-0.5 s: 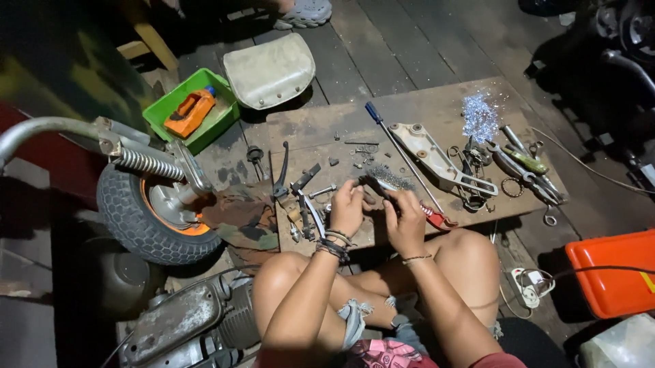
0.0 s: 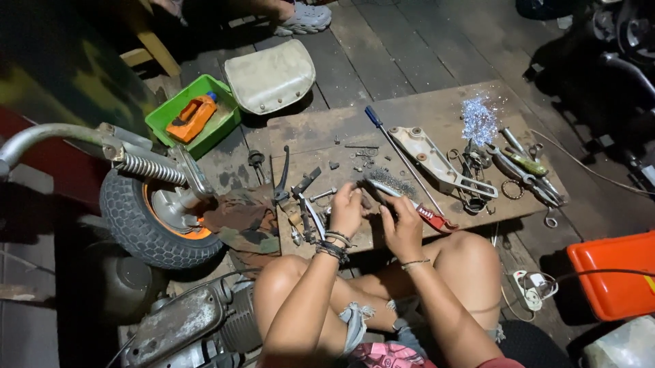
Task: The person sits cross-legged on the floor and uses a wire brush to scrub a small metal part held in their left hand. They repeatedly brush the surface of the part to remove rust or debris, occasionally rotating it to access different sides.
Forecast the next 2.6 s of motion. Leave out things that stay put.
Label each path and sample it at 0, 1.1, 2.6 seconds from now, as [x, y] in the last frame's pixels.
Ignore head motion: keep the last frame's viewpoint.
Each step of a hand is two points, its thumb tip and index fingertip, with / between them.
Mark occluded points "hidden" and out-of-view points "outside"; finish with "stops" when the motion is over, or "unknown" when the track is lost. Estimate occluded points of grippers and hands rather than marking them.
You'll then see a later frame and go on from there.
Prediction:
small rusty metal part: [365, 194] [352, 203] [372, 204]
left hand: [357, 191]/[365, 190] [334, 176]/[344, 176] [360, 193]/[368, 194]
right hand: [381, 208]/[381, 200] [396, 208]/[394, 201] [398, 209]/[399, 192]

